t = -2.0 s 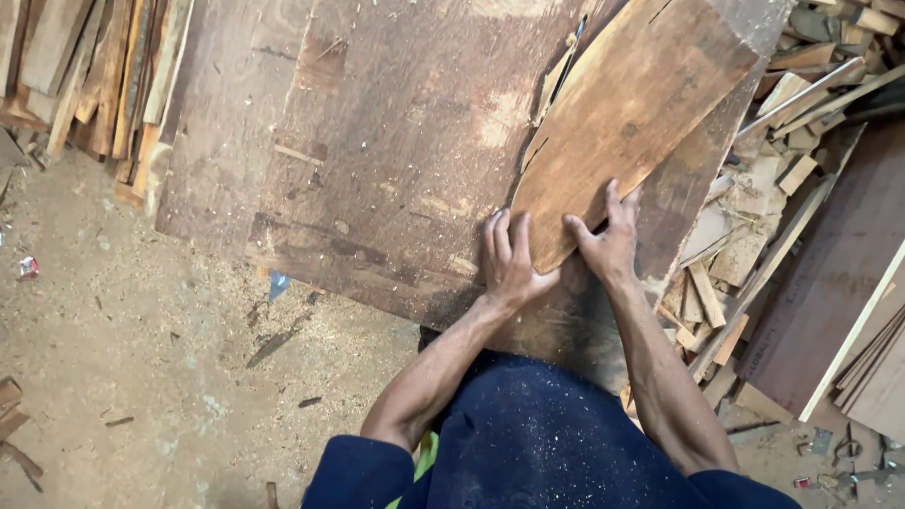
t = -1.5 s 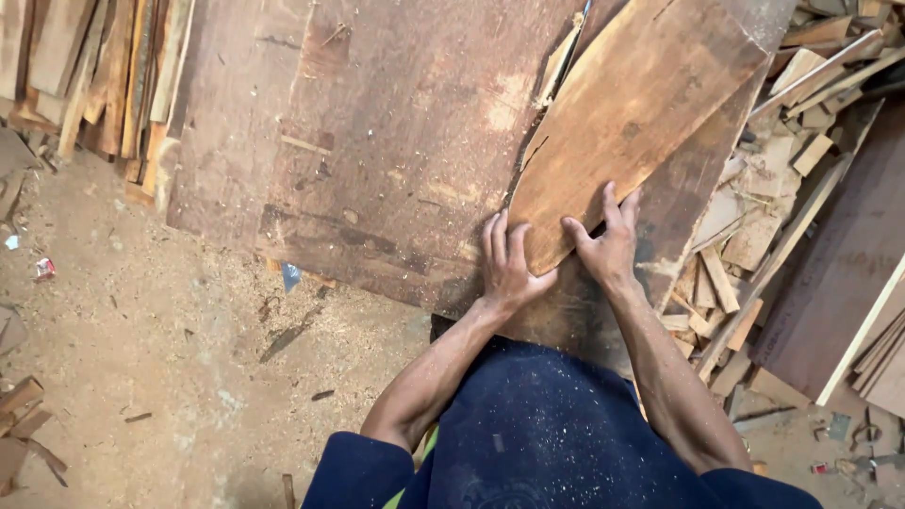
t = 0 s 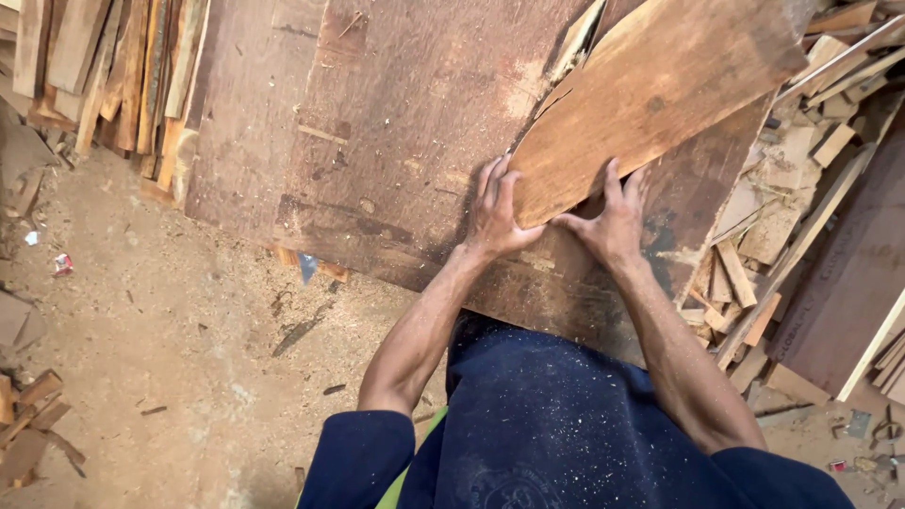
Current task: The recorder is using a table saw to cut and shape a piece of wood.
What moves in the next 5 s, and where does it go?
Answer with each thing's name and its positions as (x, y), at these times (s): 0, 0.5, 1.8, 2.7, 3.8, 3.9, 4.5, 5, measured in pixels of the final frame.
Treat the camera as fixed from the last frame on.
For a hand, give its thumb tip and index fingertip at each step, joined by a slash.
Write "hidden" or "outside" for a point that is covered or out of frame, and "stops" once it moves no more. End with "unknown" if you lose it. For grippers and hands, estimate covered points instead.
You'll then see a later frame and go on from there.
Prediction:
wooden board with curved edge: (651, 96) (649, 106) (555, 253) (538, 275) (508, 278) (512, 256) (494, 241) (453, 143)
small pale wood sliver: hidden hidden (505, 201) (358, 180) outside hidden hidden hidden
left hand: (542, 222)/(516, 173) (534, 222)/(509, 171) (502, 246)/(491, 200) (386, 188)/(382, 191) outside outside (402, 224)/(430, 187) (422, 272)/(413, 180)
right hand: (553, 224)/(616, 160) (543, 222)/(611, 163) (614, 262)/(688, 226) (635, 274)/(649, 266) (604, 272)/(632, 274) (612, 245)/(642, 248) (582, 270)/(588, 278) (483, 283)/(511, 233)

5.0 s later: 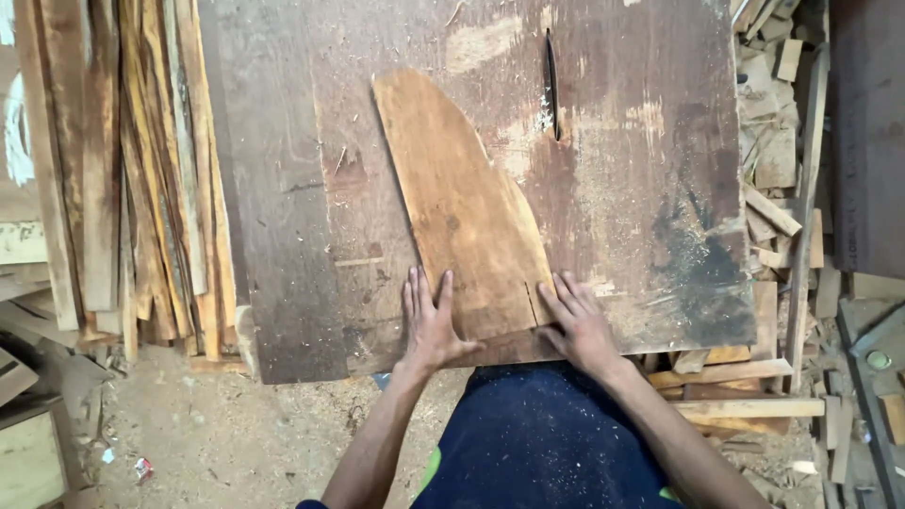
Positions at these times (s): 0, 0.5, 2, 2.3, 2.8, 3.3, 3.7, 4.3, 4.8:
wooden board with curved edge: (464, 219) (493, 133) (494, 112) (492, 106) (495, 108) (493, 107) (495, 94) (494, 80) (493, 80)
left hand: (482, 348)/(441, 268) (476, 277)/(449, 186) (494, 246)/(453, 160) (500, 241)/(455, 158) (513, 238)/(458, 156) (525, 229)/(464, 160) (525, 218)/(466, 147) (525, 209)/(467, 138) (522, 207)/(468, 136)
right hand: (542, 335)/(550, 279) (548, 267)/(552, 230) (558, 225)/(565, 211) (567, 216)/(569, 204) (573, 206)/(578, 192) (585, 189)/(587, 175) (585, 176)/(587, 166) (588, 171)/(589, 154) (586, 166)/(587, 157)

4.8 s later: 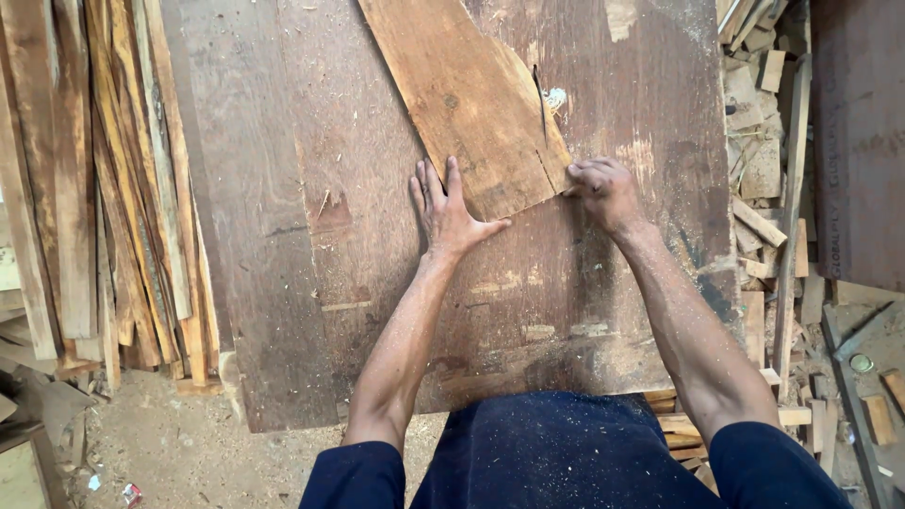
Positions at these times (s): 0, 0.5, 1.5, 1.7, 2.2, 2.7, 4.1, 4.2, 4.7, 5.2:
wooden board with curved edge: (470, 96) (469, 90) (465, 109) (454, 165) (448, 229) (367, 259) (425, 232) (431, 207) (448, 158) (454, 132)
long wedge-shaped wood offcut: hidden hidden hidden (549, 213) (541, 297) (608, 368) hidden hidden hidden hidden
left hand: (507, 225)/(447, 156) (507, 218)/(445, 150) (507, 239)/(442, 173) (509, 291)/(439, 232) (440, 313)/(444, 302) (413, 332)/(418, 344) (514, 359)/(443, 294) (510, 333)/(441, 266) (501, 285)/(444, 214) (502, 253)/(444, 183)
right hand: (571, 179)/(571, 169) (580, 174)/(567, 162) (573, 201)/(566, 186) (565, 254)/(566, 231) (531, 331)/(524, 317) (624, 386)/(630, 379) (534, 319)/(536, 280) (539, 291)/(541, 260) (540, 253)/(544, 226) (537, 221)/(543, 197)

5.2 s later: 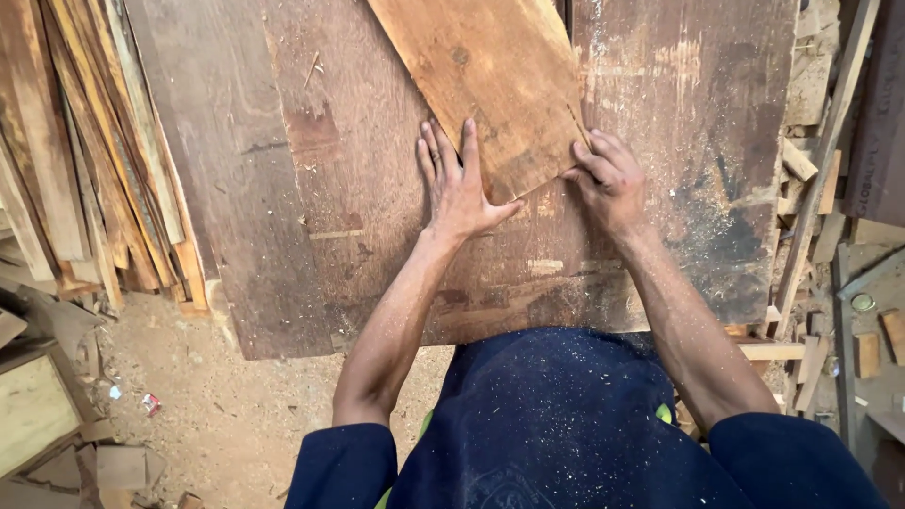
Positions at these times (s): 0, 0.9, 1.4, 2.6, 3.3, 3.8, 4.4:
wooden board with curved edge: (478, 54) (473, 49) (469, 46) (457, 49) (463, 45) (426, 183) (384, 261)
short wood offcut: hidden hidden hidden (591, 75) (600, 82) (525, 250) hidden
left hand: (521, 207)/(462, 120) (546, 193)/(471, 119) (549, 183)/(473, 113) (575, 177)/(489, 131) (574, 177)/(490, 122) (428, 276)/(425, 255) (397, 360)/(413, 332)
right hand: (565, 172)/(575, 145) (583, 146)/(593, 127) (584, 138)/(593, 117) (599, 135)/(607, 109) (611, 128)/(602, 123) (523, 268)/(528, 286) unknown

